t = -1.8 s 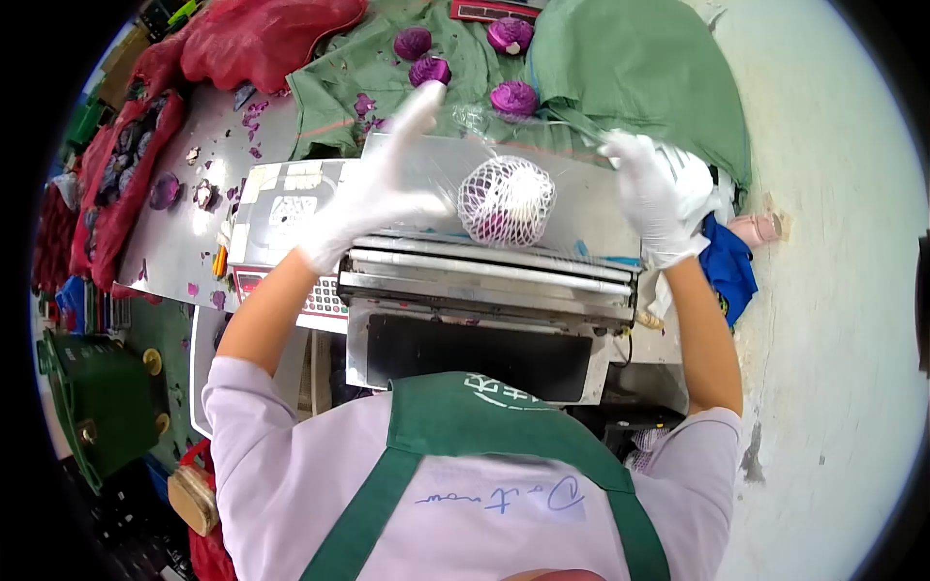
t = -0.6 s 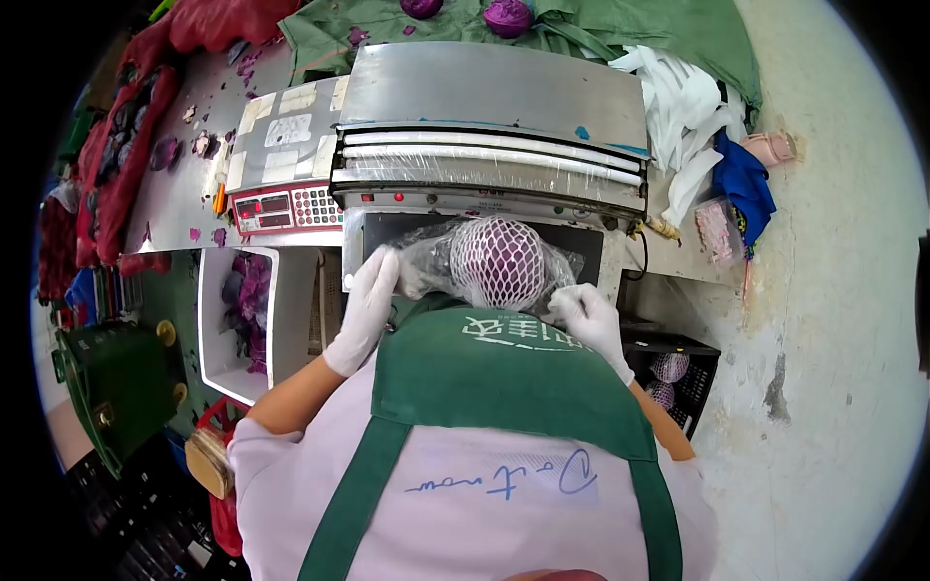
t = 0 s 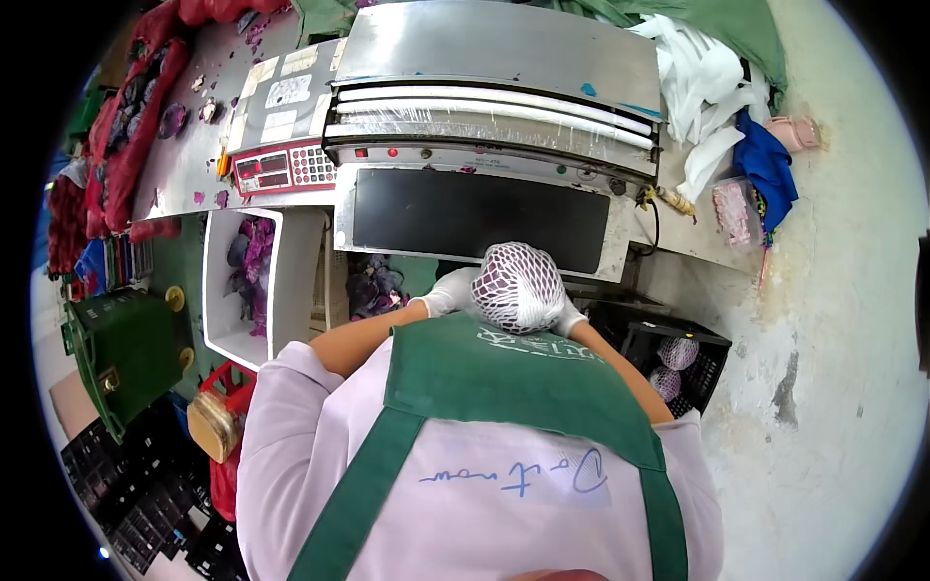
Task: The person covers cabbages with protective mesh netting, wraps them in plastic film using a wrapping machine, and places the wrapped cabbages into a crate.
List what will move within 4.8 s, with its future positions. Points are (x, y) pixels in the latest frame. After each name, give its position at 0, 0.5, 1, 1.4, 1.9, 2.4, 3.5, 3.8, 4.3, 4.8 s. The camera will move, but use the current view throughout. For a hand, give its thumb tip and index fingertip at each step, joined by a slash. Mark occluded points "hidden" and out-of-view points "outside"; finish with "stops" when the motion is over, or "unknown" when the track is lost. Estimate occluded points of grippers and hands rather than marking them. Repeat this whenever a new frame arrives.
red cabbage in white mesh: (517, 288) (502, 299) (514, 306) (636, 368) (684, 409) hidden hidden hidden hidden hidden
small red cabbage: outside outside outside outside hidden hidden outside outside (251, 103) (231, 142)
clear plastic film sheet: (517, 288) (502, 298) (515, 307) (634, 367) (686, 410) hidden hidden hidden hidden hidden
left hand: (492, 305)/(491, 287) (524, 238)/(535, 255) (563, 259)/(567, 267) (699, 315)/(675, 324) (705, 352)/(693, 347) (690, 331)/(684, 327) outside outside (271, 125)/(250, 83) (206, 170)/(169, 144)
right hand: (536, 273)/(519, 275) (547, 217)/(563, 234) (542, 249)/(530, 229) (666, 371)/(652, 343) (690, 430)/(688, 411) (706, 403)/(706, 403) (642, 237)/(621, 228) (642, 229)/(620, 221) (643, 261)/(627, 257) (697, 169)/(687, 150)

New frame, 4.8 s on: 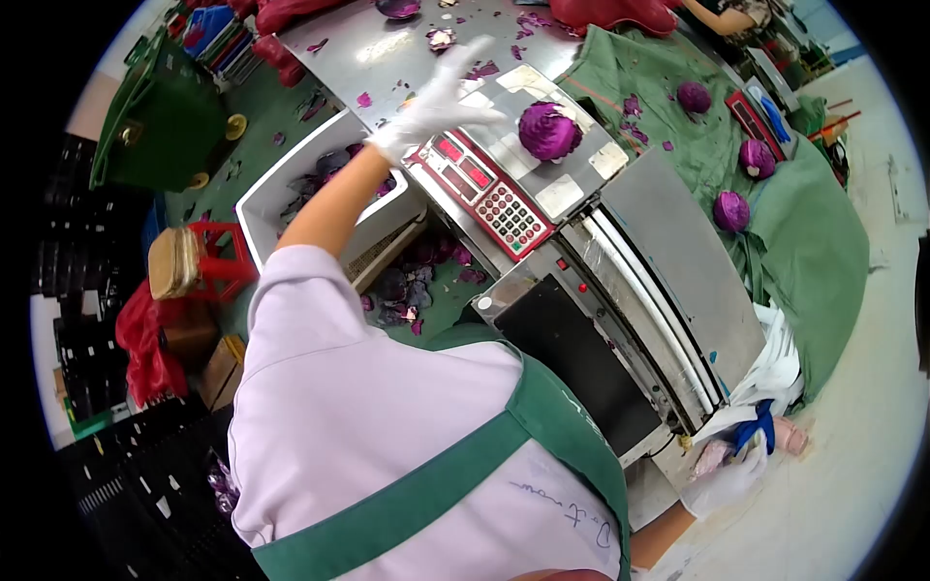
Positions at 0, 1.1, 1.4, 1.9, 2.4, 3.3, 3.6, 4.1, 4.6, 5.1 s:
small red cabbage: (549, 131) (738, 259) (744, 257) (739, 273) (742, 280) (734, 283) stops
small red cabbage: (693, 97) (694, 93) (698, 90) (663, 85) (705, 224) (706, 217) (713, 228) (704, 241) stops
white foam mesh sleeve: hidden hidden hidden hidden (792, 385) (757, 397) (760, 397) (804, 423) (722, 428) (722, 449)
left hand: (502, 118)/(491, 42) (703, 98)/(722, 78) (719, 93)/(727, 73) (688, 83)/(677, 53) (728, 249)/(766, 213) (756, 244)/(747, 214) (747, 242)/(746, 217) (752, 382)/(761, 365) (732, 405)/(721, 404) (749, 386)/(746, 378)
right hand: (755, 450)/(757, 434) (727, 261)/(761, 245) (736, 250)/(765, 247) (735, 266)/(773, 257) (747, 297)/(776, 273) (759, 402)/(755, 407) (750, 390)/(745, 396) (780, 433)/(787, 421) (736, 404)/(728, 394) (744, 412)/(724, 408)

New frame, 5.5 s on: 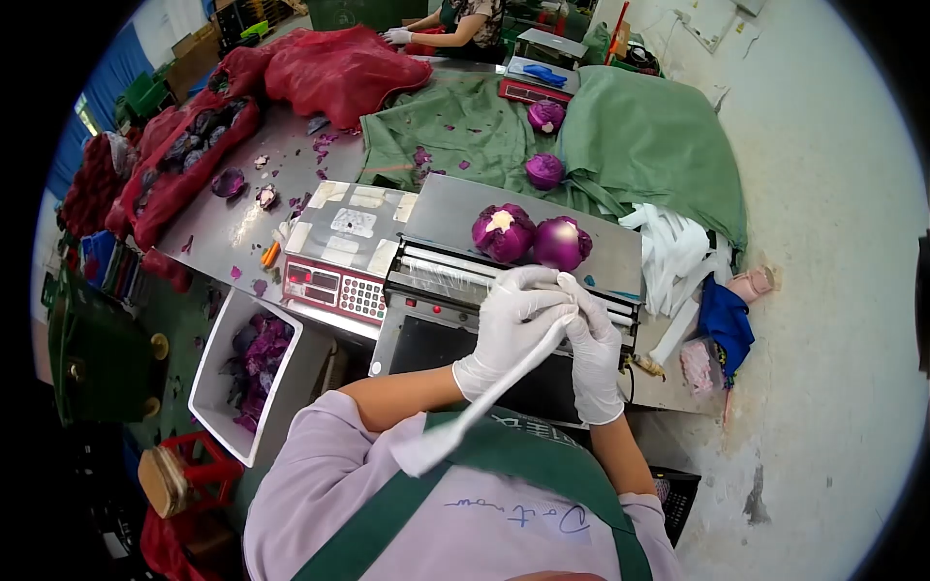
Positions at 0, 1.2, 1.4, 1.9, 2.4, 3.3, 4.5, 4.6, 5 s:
small red cabbage: (561, 243) (561, 243) (561, 243) (561, 243) (569, 282) (570, 319) (564, 229) stops
small red cabbage: (503, 232) (503, 232) (503, 232) (503, 232) (498, 265) (510, 281) (521, 217) stops
white foam mesh sleeve: (494, 386) (539, 234) (556, 245) (538, 220) (535, 261) (537, 289) (549, 222) (545, 210) (544, 215)
left hand: (566, 311)/(569, 300) (493, 179)/(518, 198) (514, 243)/(528, 245) (482, 187)/(473, 187) (487, 219)/(510, 226) (467, 249)/(477, 236) (536, 204)/(543, 177) (528, 163)/(541, 151) (512, 247)/(516, 239)
right hand: (563, 320)/(567, 282) (590, 245)/(584, 260) (634, 212)/(616, 215) (597, 216)/(603, 225) (598, 248)/(576, 248) (613, 296)/(586, 275) (577, 196)/(579, 181) (572, 206)/(573, 182) (594, 202)/(584, 196)

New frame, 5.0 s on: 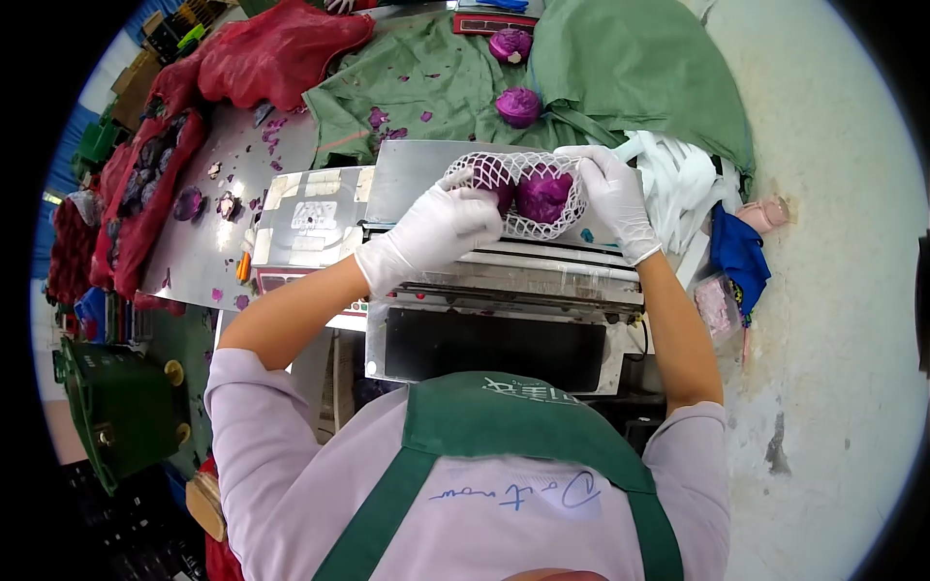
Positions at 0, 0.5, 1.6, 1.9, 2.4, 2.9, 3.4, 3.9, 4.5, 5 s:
small red cabbage: (545, 195) (551, 203) (548, 205) (550, 199) (550, 199) (548, 189) (550, 206) (551, 176) (537, 358) (533, 381)
small red cabbage: (482, 189) (482, 188) (476, 188) (480, 188) (480, 188) (481, 182) (484, 195) (490, 169) (471, 352) (466, 368)
white foam mesh sleeve: (514, 192) (514, 185) (513, 195) (515, 193) (515, 193) (516, 189) (517, 205) (520, 175) (503, 355) (500, 372)
clear plastic film sheet: hidden hidden hidden (503, 263) (507, 263) (514, 202) (517, 210) (520, 184) (503, 346) (499, 368)
left hand: (482, 238)/(485, 227) (549, 261)/(541, 239) (531, 224)/(535, 204) (368, 239)/(406, 216) (389, 222)/(403, 226) (471, 207)/(466, 154) (456, 164)/(458, 168) (471, 198)/(486, 138) (455, 330)/(464, 354) (398, 346)/(409, 358)
right hand: (577, 162)/(563, 155) (577, 193)/(581, 189) (558, 188)/(552, 167) (632, 268)/(608, 239) (627, 253)/(629, 253) (560, 220)/(565, 157) (581, 192)/(577, 194) (559, 220)/(567, 154) (557, 341)/(532, 350) (599, 384)/(592, 395)

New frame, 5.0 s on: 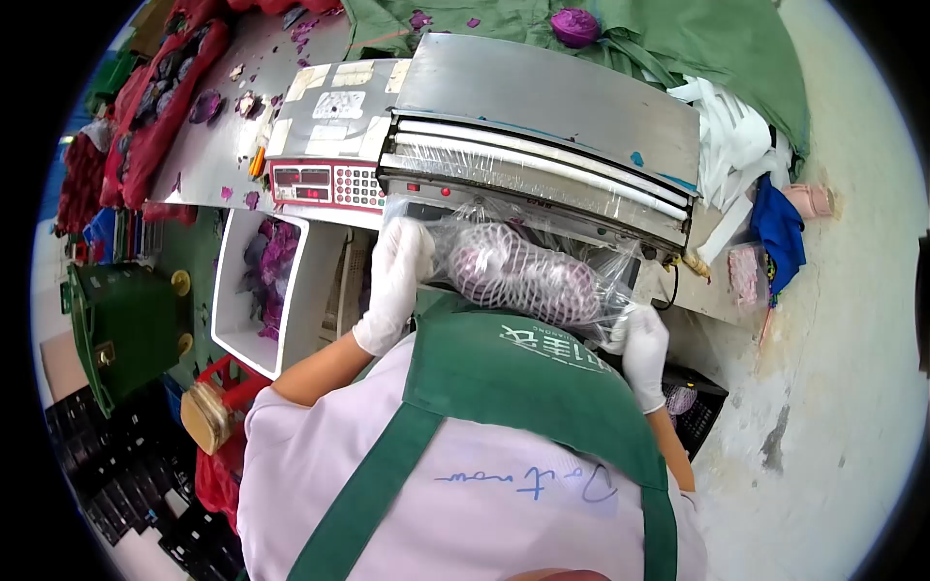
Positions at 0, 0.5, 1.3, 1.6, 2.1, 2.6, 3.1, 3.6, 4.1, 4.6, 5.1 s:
small red cabbage: (561, 290) (554, 345) (530, 381) (629, 411) (671, 398) (654, 392) hidden hidden hidden hidden hidden
small red cabbage: (487, 263) (489, 330) (463, 329) (691, 357) (699, 401) (679, 400) hidden hidden hidden hidden hidden
white foam mesh sleeve: (523, 276) (522, 334) (496, 350) (650, 364) (681, 394) (664, 393) hidden hidden hidden hidden hidden
large red cabbage: hidden hidden hidden hidden hidden (780, 43) (780, 43) (526, 16) outside (276, 47) (279, 132)
clear plastic film sheet: (523, 270) (521, 335) (498, 344) (646, 358) (682, 395) (665, 394) hidden hidden hidden hidden hidden
left hand: (412, 227)/(423, 244) (450, 330)/(450, 324) (504, 304)/(541, 287) (676, 296)/(690, 310) (711, 415)/(702, 400) (625, 400)/(626, 375) (431, 41)/(439, 20) (542, 18)/outside outside (299, 63)/(262, 60) (315, 144)/(260, 137)
right hand: (629, 311)/(619, 323) (563, 345)/(553, 352) (557, 361)/(545, 338) (688, 409)/(688, 364) (702, 408)/(692, 394) (681, 394)/(695, 397) (660, 300)/(659, 295) (657, 289)/(647, 283) (661, 289)/(652, 282) (655, 310)/(642, 305) (672, 313)/(666, 312)

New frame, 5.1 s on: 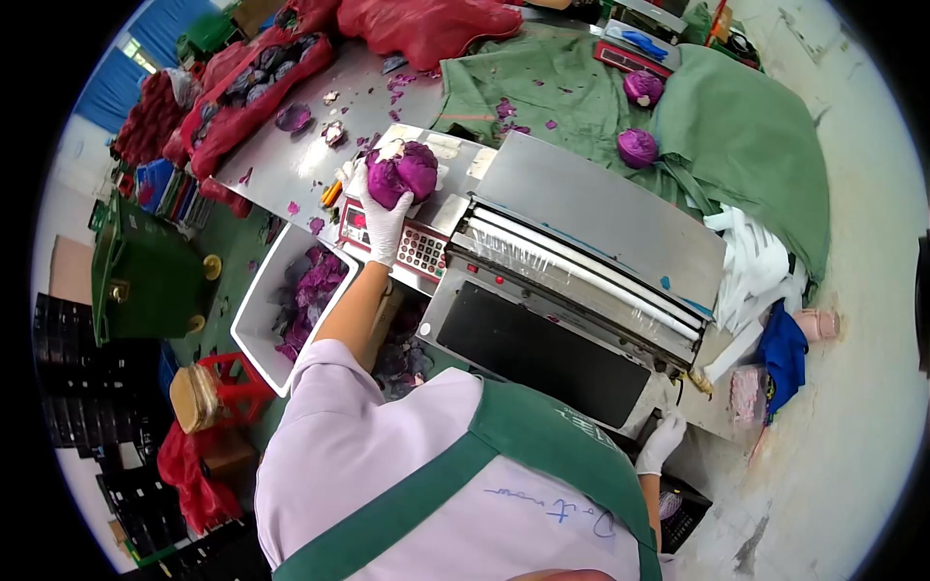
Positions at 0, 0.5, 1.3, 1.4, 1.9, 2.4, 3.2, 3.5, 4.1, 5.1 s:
large red cabbage: (401, 174) (435, 156) (436, 146) (422, 170) (416, 201) (421, 191) (421, 191) (421, 191) (421, 191) (366, 307)
white foam mesh sleeve: (732, 353) (732, 353) (742, 302) (737, 309) (749, 336) (680, 291) (564, 423) (538, 348) (401, 158) (417, 323)
left hand: (413, 191)/(367, 165) (434, 172)/(381, 153) (445, 162)/(403, 142) (443, 180)/(395, 152) (427, 242)/(368, 212) (493, 297)/(498, 263) (528, 392)/(524, 381) (403, 280)/(414, 276) (346, 158)/(343, 154) (363, 244)/(383, 250)
right hand: (673, 412)/(668, 411) (746, 365)/(746, 361) (738, 327)/(734, 320) (737, 339)/(732, 327) (742, 360)/(748, 360) (677, 344)/(677, 318) (538, 377)/(528, 332) (483, 291)/(481, 296) (426, 123)/(441, 138) (379, 289)/(381, 312)

